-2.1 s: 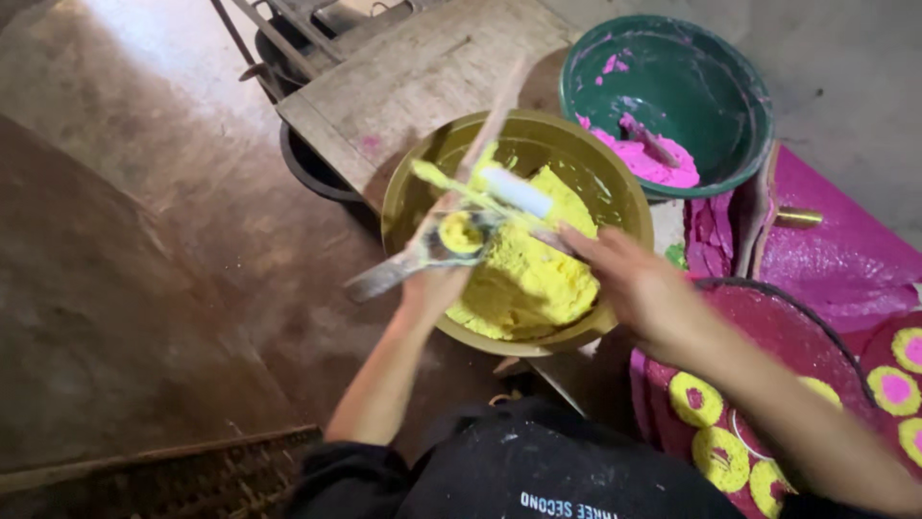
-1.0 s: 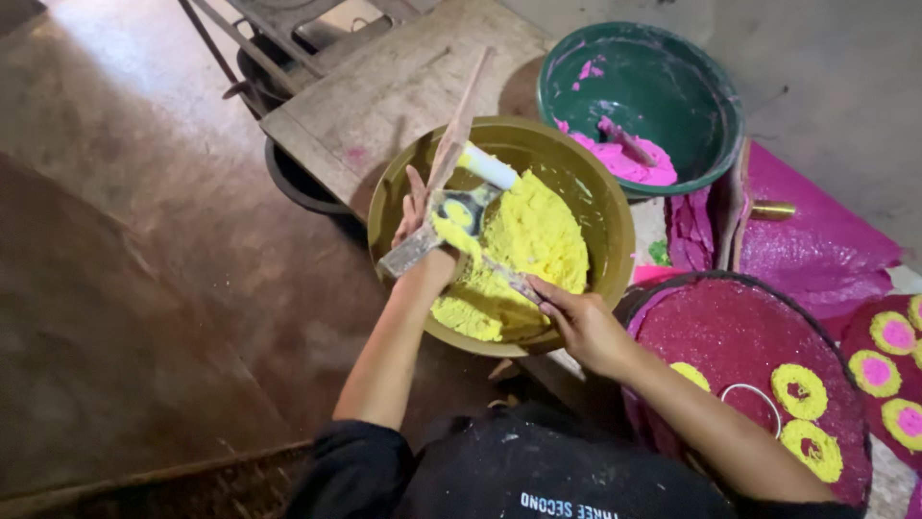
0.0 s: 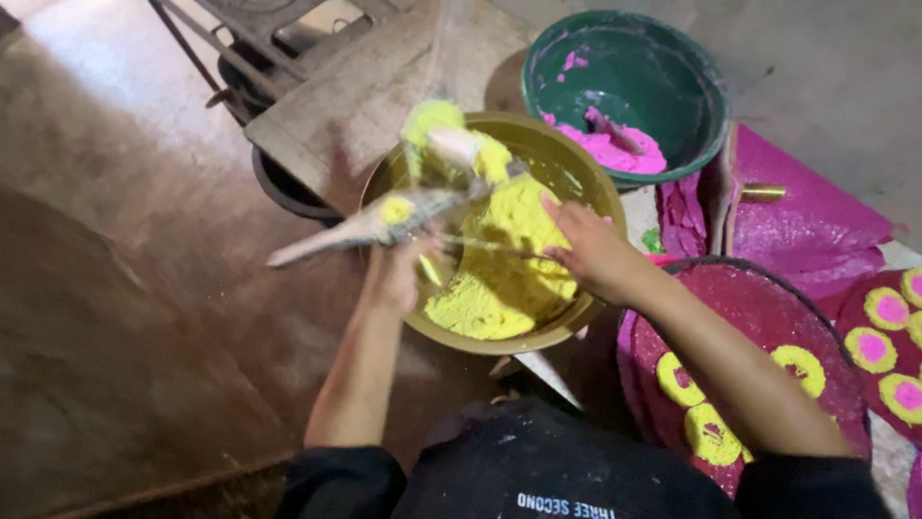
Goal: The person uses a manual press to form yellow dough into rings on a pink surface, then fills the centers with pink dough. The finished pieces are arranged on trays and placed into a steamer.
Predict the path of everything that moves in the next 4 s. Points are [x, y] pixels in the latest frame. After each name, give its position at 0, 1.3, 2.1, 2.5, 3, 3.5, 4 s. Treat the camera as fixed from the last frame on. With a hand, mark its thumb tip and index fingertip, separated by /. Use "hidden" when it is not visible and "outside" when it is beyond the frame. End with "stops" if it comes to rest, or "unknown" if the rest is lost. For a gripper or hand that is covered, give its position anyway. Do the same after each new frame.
wooden dough press with brass nozzle: [411, 209] [794, 394] [794, 396] [771, 390] [768, 362] [847, 439] outside
left hand: [433, 243]/[429, 210] [755, 396]/[773, 359] [718, 278]/[742, 284] [694, 282]/[712, 287] [720, 261]/[731, 268] [756, 334]/[759, 321] [716, 420]/[741, 339]
right hand: [544, 252]/[544, 195] [828, 504]/[783, 452] [860, 438]/[812, 499] [816, 420]/[793, 490] [806, 409]/[788, 444] outside outside

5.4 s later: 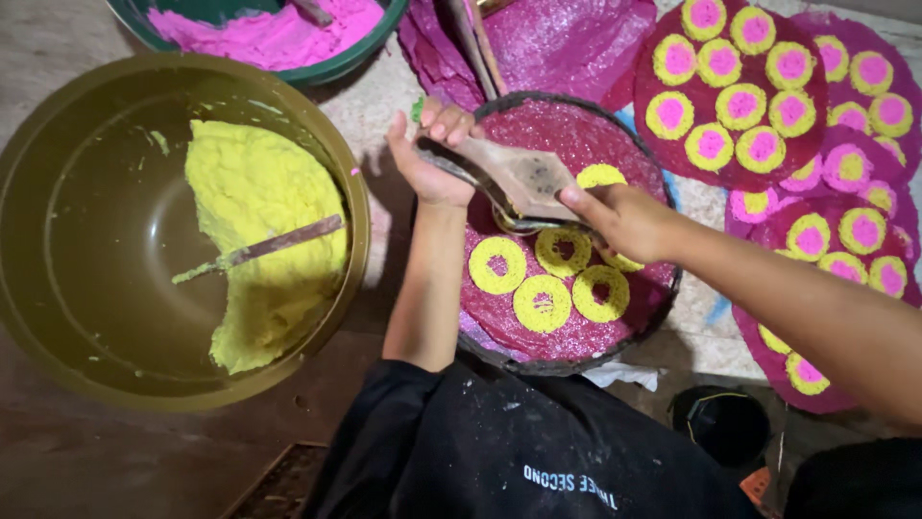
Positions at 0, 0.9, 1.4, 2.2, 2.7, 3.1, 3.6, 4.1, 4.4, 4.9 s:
wooden dough press with brass nozzle: [521, 185] [538, 181] [682, 184] [750, 237] [759, 244] [593, 339] [486, 473] [232, 313] [8, 389] [61, 387]
wooden spatula with yellow dough: [262, 248] [262, 248] [262, 248] [262, 248] [262, 248] [262, 248] [262, 248] [262, 248] [271, 221] [285, 201]
white guide ring: [519, 209] [519, 209] [515, 199] [523, 194] [546, 131] [552, 142] stops
left hand: [397, 116]/[427, 127] [439, 117]/[454, 128] [509, 249]/[533, 220] [525, 232]/[515, 145] [554, 172]/[538, 77] [592, 345]/[637, 300] [442, 441]/[458, 432] [148, 403]/[131, 388] [73, 368]/[28, 363] [88, 353]/[23, 356]
right hand: [566, 189]/[586, 226] [590, 186]/[605, 218] [750, 234]/[682, 257] [789, 300]/[708, 295] [787, 309]/[710, 301] [666, 408]/[696, 340] outside/[596, 476] [277, 232]/[242, 240] [261, 245]/[232, 208] [287, 211]/[229, 222]

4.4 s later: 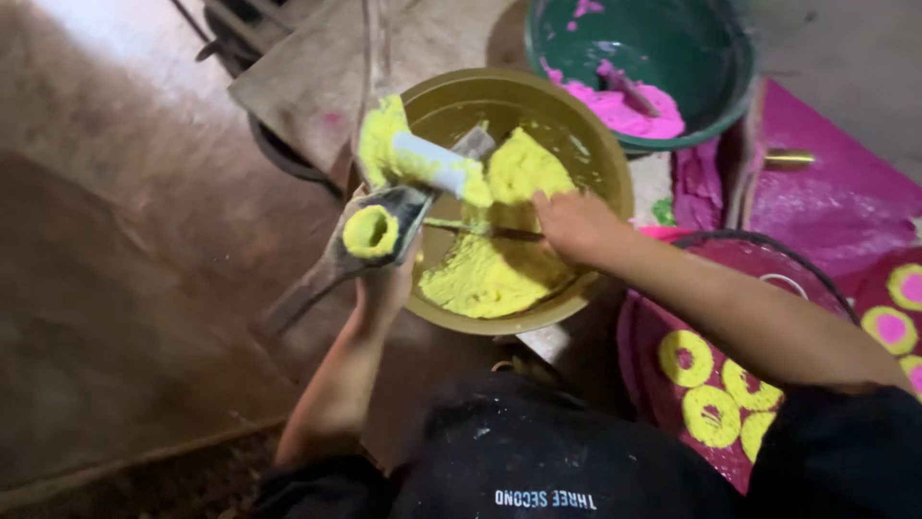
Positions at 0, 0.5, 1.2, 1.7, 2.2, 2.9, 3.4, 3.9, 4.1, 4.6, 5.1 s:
wooden dough press with brass nozzle: [382, 216] [395, 236] [400, 231] [465, 264] [477, 255] [501, 256] [469, 244] [435, 209] [459, 199] [457, 198] [592, 236]
wooden spatula with yellow dough: [497, 231] [518, 225] [509, 298] [581, 246] [585, 273] [556, 266] [576, 245] [546, 218] [523, 252] [535, 260] [551, 267]
left hand: [416, 229]/[402, 210] [424, 227]/[399, 204] [424, 222]/[400, 198] [489, 264]/[473, 211] [492, 277]/[488, 235] [509, 268]/[509, 210] [485, 239]/[468, 184] [466, 216]/[448, 177] [476, 213]/[463, 177] [468, 210]/[448, 157] [584, 299]/[593, 285]
right hand: [539, 236]/[539, 202] [570, 226]/[523, 210] [540, 314]/[495, 289] [653, 262]/[637, 265] [682, 319]/[643, 288] [608, 301]/[584, 269] [685, 275]/[642, 254] [653, 278]/[611, 220] [557, 298]/[538, 247] [568, 297]/[552, 260] [701, 255]/[661, 184]

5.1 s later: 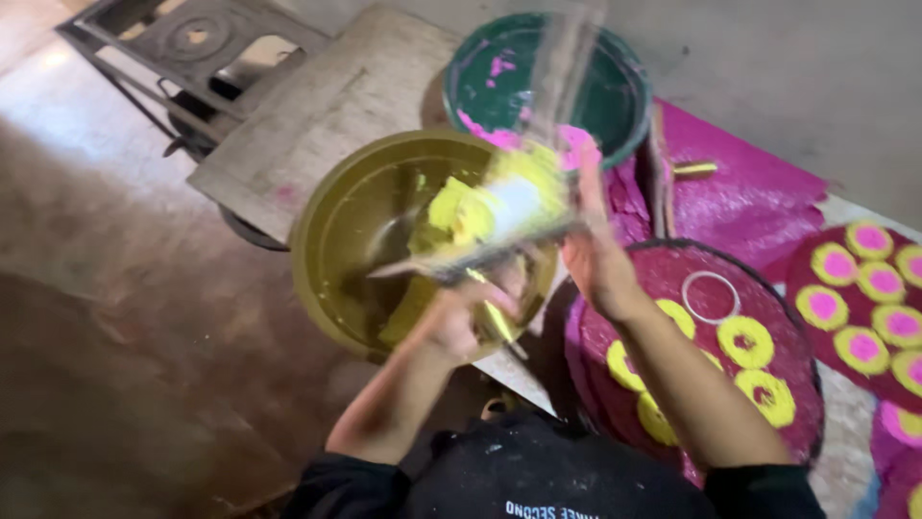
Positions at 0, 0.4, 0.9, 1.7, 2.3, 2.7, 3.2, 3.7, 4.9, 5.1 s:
wooden dough press with brass nozzle: [497, 238] [613, 344] [693, 384] [876, 379] [799, 348] [754, 358] [696, 361] [649, 332] [767, 372] [839, 388]
white guide ring: [710, 297] [710, 297] [710, 297] [710, 297] [710, 297] [710, 297] [710, 297] [710, 297] [710, 297] [619, 359]
round black tray with pink liner: [694, 363] [694, 363] [694, 363] [649, 343] [652, 335] [663, 335] [675, 332] stops
left hand: [506, 297]/[513, 283] [621, 380]/[623, 342] [656, 413]/[678, 385] [538, 318]/[529, 302] [559, 353]/[558, 329] [578, 335]/[562, 304] [605, 263]/[640, 242] [555, 248]/[571, 244] [635, 324]/[627, 288] [629, 390]/[611, 312]
right hand: [580, 236]/[545, 182] [754, 398]/[794, 339] [757, 471]/[748, 357] [811, 460]/[817, 416] [764, 443]/[751, 382] [751, 446]/[740, 392] [763, 391]/[705, 425] [702, 349]/[699, 419] [850, 415]/[793, 454] outside/[812, 444]

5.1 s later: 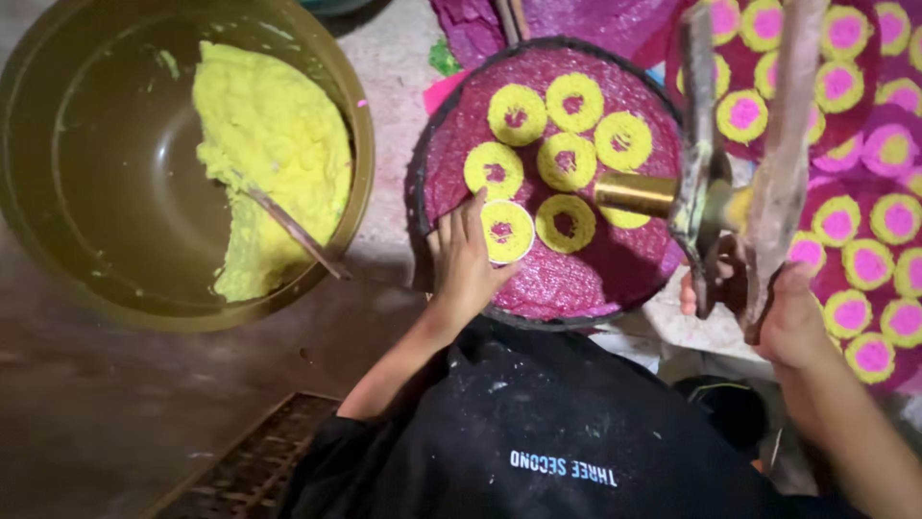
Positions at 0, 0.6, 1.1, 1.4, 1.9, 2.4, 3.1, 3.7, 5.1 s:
wooden dough press with brass nozzle: [720, 202] [799, 245] [751, 230] [665, 201] [515, 220] [484, 211] [474, 210] [695, 193] [476, 505]
white guide ring: [504, 231] [551, 272] [475, 230] [475, 230] [475, 230] [475, 230] [475, 230] [477, 227] [547, 308]
round black tray with pink liner: [550, 183] [550, 183] [546, 175] [550, 178] [555, 214] stops
left hand: [520, 264]/[478, 188] [557, 316]/[537, 225] [440, 250]/[405, 203] [423, 172]/[410, 119] [335, 142]/[393, 141] [340, 164]/[373, 173] [345, 152]/[372, 167] [502, 260]/[455, 184] [411, 451]/[461, 427]
right hand: [812, 274]/[697, 263] [870, 331]/[733, 292] [823, 309]/[704, 282] [739, 258]/[653, 245] [576, 202]/[579, 261] [533, 208]/[577, 243] [526, 206]/[555, 243] [768, 251]/[678, 264] outside/[578, 513]

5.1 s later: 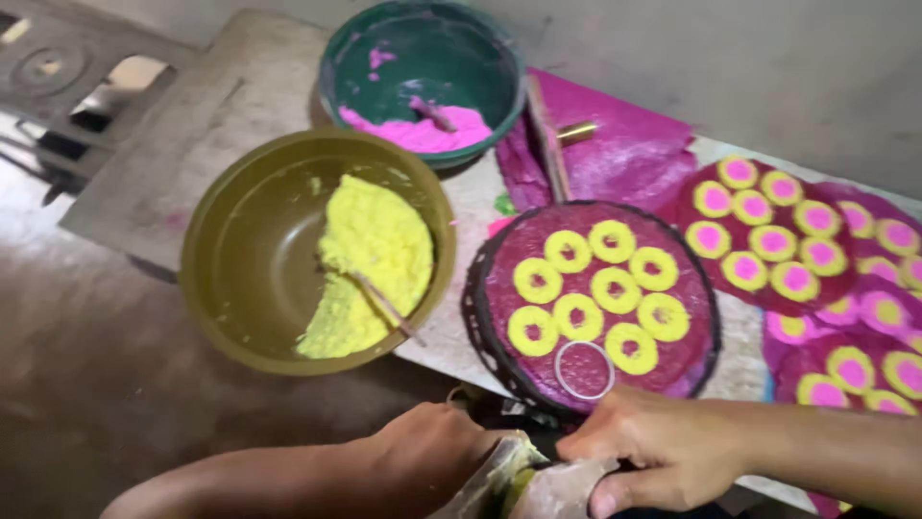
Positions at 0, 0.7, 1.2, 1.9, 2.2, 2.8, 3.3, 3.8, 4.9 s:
wooden dough press with brass nozzle: [526, 483] [282, 290] [243, 318] [231, 308] [298, 312] [331, 293] [288, 265] [297, 244] [578, 407]
wooden spatula with yellow dough: [382, 303] [382, 303] [391, 268] [392, 329] [410, 263] [390, 268] [368, 249] [381, 253] [496, 308]
left hand: [465, 458]/[510, 447] [321, 323]/[324, 303] [266, 297]/[247, 283] [248, 296]/[221, 279] [321, 309]/[299, 269] [335, 293]/[317, 255] [301, 264]/[276, 235] [319, 256]/[265, 214] [590, 399]/[583, 385]
right hand: [591, 509]/[614, 470] [393, 211]/[401, 152] [424, 266]/[415, 260] [409, 326]/[392, 318] [448, 253]/[428, 251] [435, 272]/[417, 262] [437, 275]/[395, 236] [406, 273]/[388, 244] [654, 443]/[645, 427]

